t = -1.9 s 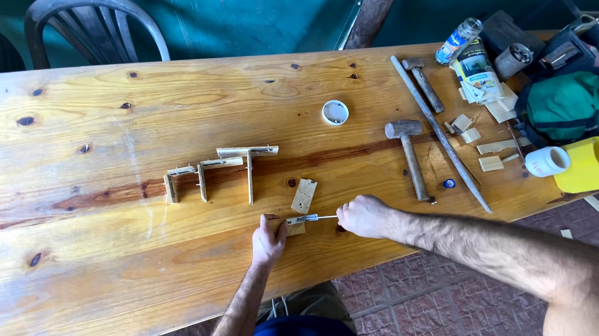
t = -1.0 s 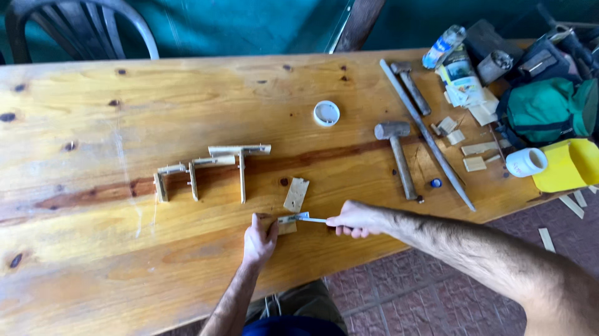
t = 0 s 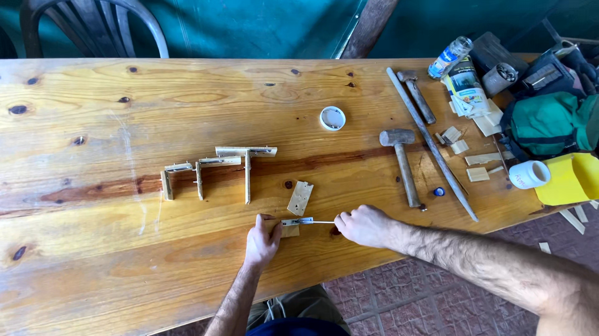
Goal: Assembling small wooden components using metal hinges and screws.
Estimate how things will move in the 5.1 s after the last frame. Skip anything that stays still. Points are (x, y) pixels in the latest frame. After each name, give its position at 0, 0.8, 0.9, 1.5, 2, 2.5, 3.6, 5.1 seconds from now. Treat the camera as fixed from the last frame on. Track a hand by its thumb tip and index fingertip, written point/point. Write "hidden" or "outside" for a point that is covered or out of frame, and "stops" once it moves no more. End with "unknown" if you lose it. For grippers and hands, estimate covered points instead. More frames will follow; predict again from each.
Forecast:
right hand: (344, 226)/(343, 220) (334, 225)/(340, 229) (339, 226)/(341, 222) (332, 224)/(343, 230) (333, 222)/(342, 229) (344, 228)/(333, 224) (333, 231)/(326, 230) (342, 227)/(326, 225)

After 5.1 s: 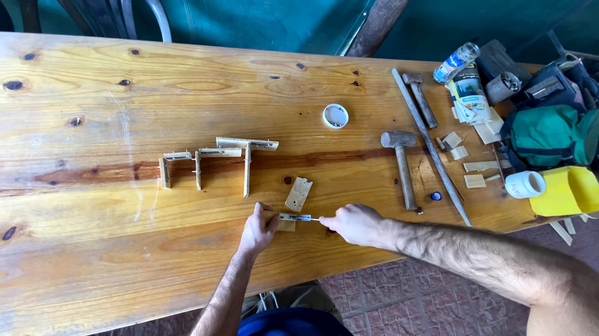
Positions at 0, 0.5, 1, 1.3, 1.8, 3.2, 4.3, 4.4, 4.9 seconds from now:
right hand: (338, 224)/(322, 221) (334, 231)/(331, 221) (333, 224)/(325, 223) (328, 222)/(328, 217) (331, 219)/(325, 219) (327, 218)/(327, 222) (334, 224)/(328, 220) (337, 220)/(328, 219) (327, 216)/(329, 223)

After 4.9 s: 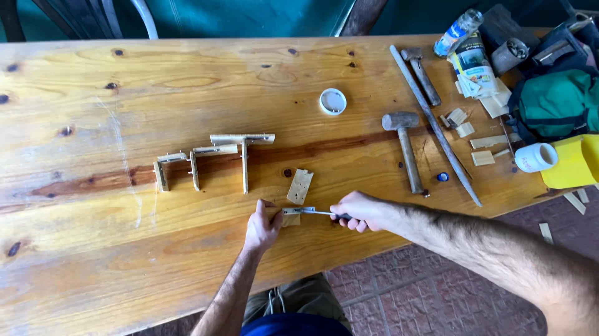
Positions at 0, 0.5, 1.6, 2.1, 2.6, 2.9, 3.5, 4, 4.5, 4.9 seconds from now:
screwdriver with black and green handle: (329, 214) (317, 210) (316, 212) (318, 213) (314, 216) (311, 215) (318, 220) (306, 218) (308, 211) (310, 215)
right hand: (330, 208)/(333, 215) (341, 210)/(338, 212) (336, 213)/(327, 212) (338, 214)/(328, 213) (333, 218)/(329, 218) (327, 224)/(328, 224) (322, 225)/(327, 224) (327, 223)/(321, 226) (330, 216)/(321, 208) (324, 217)/(329, 222)

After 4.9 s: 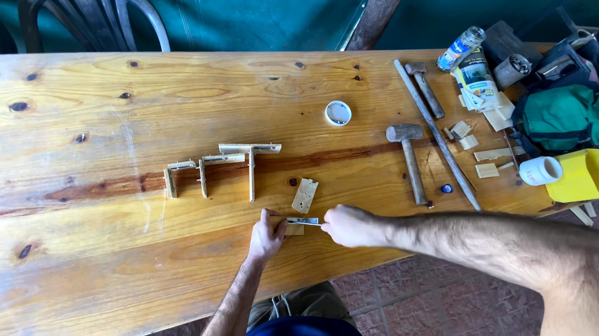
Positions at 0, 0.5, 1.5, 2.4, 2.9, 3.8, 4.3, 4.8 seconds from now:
right hand: (329, 226)/(333, 231) (335, 225)/(340, 225) (317, 220)/(337, 231) (317, 219)/(335, 234) (321, 218)/(340, 234) (324, 226)/(339, 234) (318, 231)/(329, 232) (335, 216)/(328, 210)

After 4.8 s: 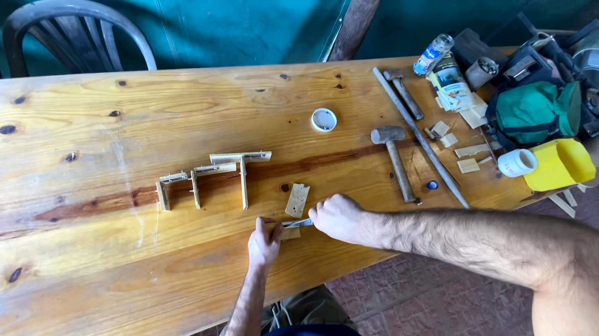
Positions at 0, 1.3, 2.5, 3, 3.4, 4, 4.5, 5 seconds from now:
screwdriver with black and green handle: (306, 222) (340, 193) (321, 172) stops
wooden slat with metal angle bracket: (289, 231) (282, 227) (272, 237) (268, 239) (266, 239) (267, 245) (273, 254) (271, 254)
left hand: (280, 225)/(272, 222) (277, 229)/(268, 224) (266, 235)/(259, 234) (263, 233)/(263, 227) (259, 233)/(260, 228) (263, 238)/(260, 225) (271, 246)/(268, 233) (266, 234)/(270, 231)
right hand: (328, 217)/(321, 212) (334, 199)/(340, 197) (292, 225)/(286, 191) (308, 183)/(303, 181) (311, 178)/(305, 175) (307, 180)/(299, 178) (310, 189)/(303, 183) (310, 205)/(299, 184)

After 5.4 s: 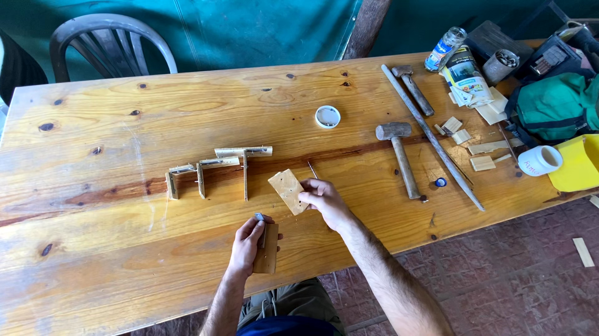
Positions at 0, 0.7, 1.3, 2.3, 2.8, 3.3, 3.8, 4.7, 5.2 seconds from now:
left hand: (263, 221)/(271, 223) (267, 217)/(270, 215) (269, 215)/(273, 211) (267, 211)/(269, 207) (266, 212)/(268, 207) (268, 211)/(271, 207) (272, 212)/(281, 209) (268, 214)/(269, 204) (275, 221)/(272, 205)
right hand: (298, 196)/(295, 191) (297, 195)/(296, 187) (297, 196)/(296, 188) (298, 191)/(299, 187) (297, 192)/(293, 186) (293, 190)/(293, 160) (293, 189)/(291, 171) (290, 191)/(278, 171) (293, 191)/(288, 181)

